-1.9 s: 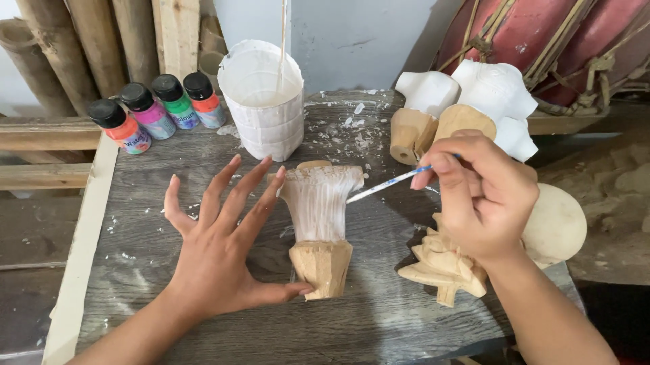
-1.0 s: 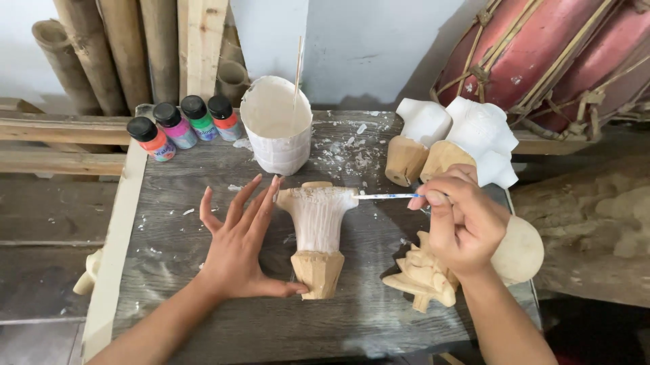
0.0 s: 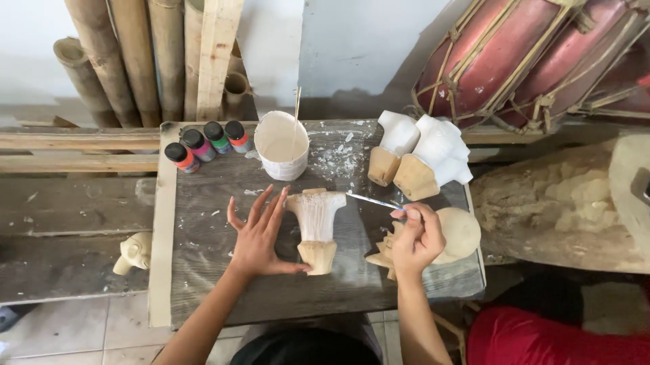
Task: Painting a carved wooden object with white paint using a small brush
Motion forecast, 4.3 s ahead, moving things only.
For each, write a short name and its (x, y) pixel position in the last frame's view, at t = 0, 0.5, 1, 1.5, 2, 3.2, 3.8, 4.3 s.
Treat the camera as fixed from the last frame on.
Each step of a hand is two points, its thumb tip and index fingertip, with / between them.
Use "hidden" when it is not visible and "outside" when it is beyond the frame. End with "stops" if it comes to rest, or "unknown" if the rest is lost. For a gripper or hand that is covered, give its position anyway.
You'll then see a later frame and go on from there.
small white and blue paintbrush: (380, 203) (370, 209) (379, 195) (374, 213) (373, 209) (372, 216) (371, 207) (372, 198)
left hand: (315, 272)/(286, 193) (326, 274)/(288, 195) (316, 282)/(284, 197) (329, 283)/(278, 209) (324, 279)/(281, 208) stops
right hand: (414, 210)/(402, 210) (393, 215)/(384, 218) (413, 195)/(399, 198) (399, 212)/(389, 216) (403, 217)/(395, 216) (400, 226)/(394, 223) (400, 216)/(392, 214) (405, 200)/(393, 204)

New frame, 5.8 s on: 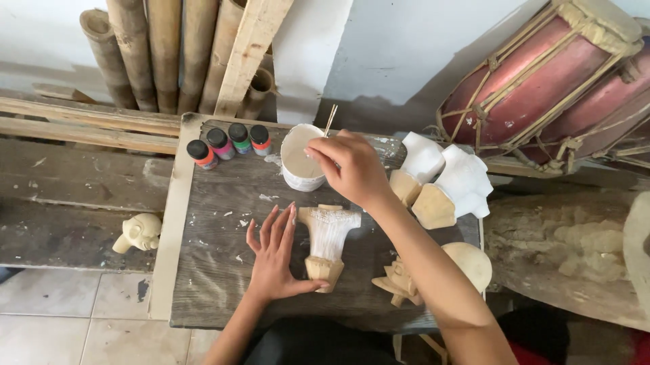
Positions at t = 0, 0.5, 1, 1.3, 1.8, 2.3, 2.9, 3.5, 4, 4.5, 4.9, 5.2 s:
small white and blue paintbrush: hidden (311, 152) (331, 156) (355, 158) (364, 156) (375, 194) (369, 207) (364, 233) (376, 218) (365, 213) (365, 210) (370, 209)
right hand: (312, 151)/(311, 153) (306, 151)/(309, 156) (348, 147)/(342, 148) (394, 147)/(383, 150) (414, 144)/(400, 149) (422, 177)/(410, 183) (406, 200)/(394, 203) (403, 224)/(391, 227) (420, 217)/(407, 219) (409, 208)/(397, 211) stops

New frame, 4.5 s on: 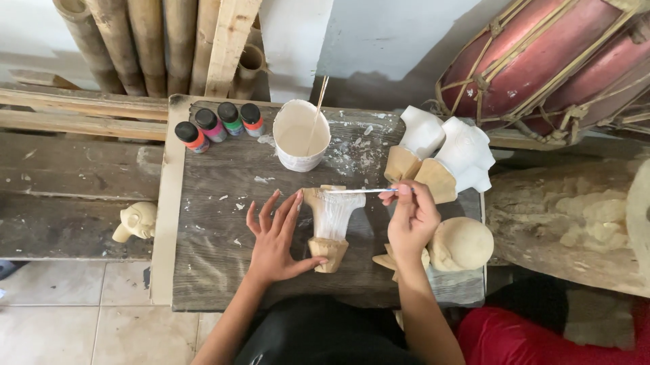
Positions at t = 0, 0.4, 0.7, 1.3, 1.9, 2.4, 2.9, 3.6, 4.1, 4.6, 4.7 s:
small white and blue paintbrush: (364, 191) (364, 188) (369, 186) (357, 216) (357, 204) (355, 206) (351, 195) (349, 204) (353, 204) (351, 193) (353, 189)
right hand: (409, 184)/(396, 187) (407, 181)/(394, 183) (408, 182)/(395, 185) (393, 218)/(382, 220) (395, 188)/(383, 195) (395, 205)/(383, 208) (393, 190)/(379, 194) (392, 205)/(379, 207) (393, 209)/(379, 208) (393, 190)/(379, 194) (392, 187)/(378, 190)

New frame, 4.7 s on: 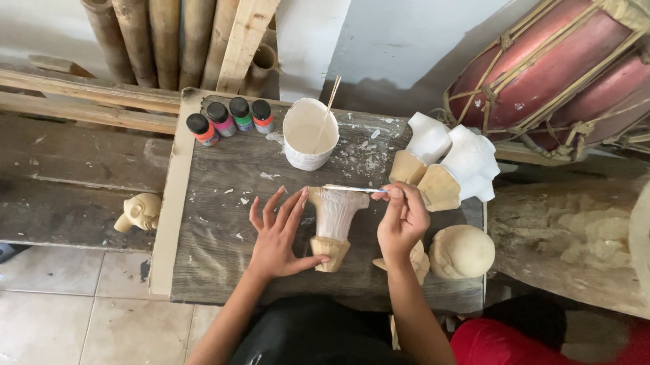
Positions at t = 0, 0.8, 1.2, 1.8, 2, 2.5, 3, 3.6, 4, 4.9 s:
small white and blue paintbrush: (357, 189) (344, 199) (343, 203) (347, 203) (355, 196) (369, 197) (374, 192) (375, 187) stops
partly painted carved wooden torso: (333, 227) (332, 227) (332, 226) (330, 227) (331, 227) (331, 226) (330, 225) (333, 222) (335, 215) (332, 213)
left hand: (334, 263)/(306, 193) (343, 256)/(299, 184) (342, 254)/(303, 186) (340, 256)/(303, 188) (343, 254)/(306, 187) (341, 251)/(305, 187) (348, 266)/(295, 199) stops
right hand: (396, 188)/(383, 191) (371, 209)/(363, 206) (371, 217)/(364, 213) (387, 198)/(375, 203) (395, 196)/(383, 200) (412, 192)/(400, 197) (420, 192)/(408, 193) (420, 187)/(408, 187) (421, 180)/(409, 184) (415, 181)/(402, 183)

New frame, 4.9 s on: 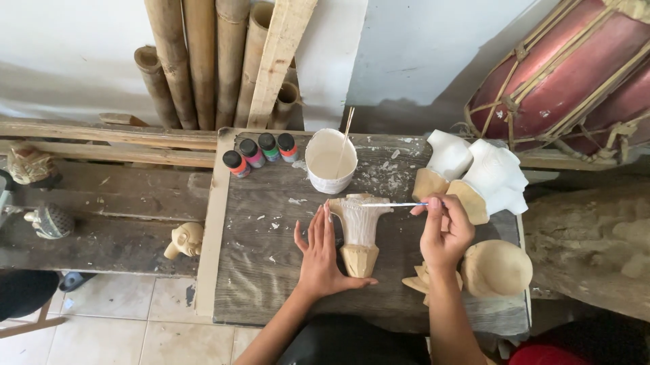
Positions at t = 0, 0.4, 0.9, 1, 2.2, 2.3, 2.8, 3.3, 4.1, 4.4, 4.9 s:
small white and blue paintbrush: (395, 205) (397, 207) (399, 211) (399, 210) (393, 191) (391, 194) (401, 191) (387, 191) (396, 199) (393, 197) (375, 220)
left hand: (377, 289)/(327, 210) (378, 290)/(327, 210) (378, 288)/(327, 210) (377, 289)/(326, 210) (373, 267)/(322, 200) stops
right hand: (436, 198)/(423, 202) (439, 201)/(426, 205) (442, 207)/(429, 209) (442, 206)/(429, 208) (442, 180)/(430, 185) (435, 181)/(424, 186) (439, 185)/(429, 186) (432, 186)/(421, 189) (436, 190)/(426, 190) (434, 193)/(424, 193) (409, 215)/(402, 219)

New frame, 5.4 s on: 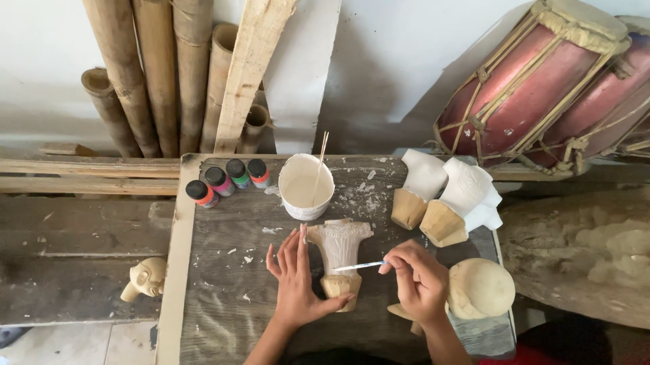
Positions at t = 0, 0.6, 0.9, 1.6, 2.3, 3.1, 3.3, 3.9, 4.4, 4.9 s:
small white and blue paintbrush: (362, 266) (376, 264) (375, 244) (366, 234) (363, 228) hidden hidden (330, 197) (366, 201) (375, 230)
right hand: (396, 256)/(388, 260) (413, 250)/(404, 257) (416, 232)/(405, 236) (395, 212)/(387, 218) (395, 205)/(386, 213) (306, 183)/(303, 183) (306, 186)/(304, 189) (352, 193)/(344, 193) (419, 201)/(404, 200) (425, 222)/(411, 225)

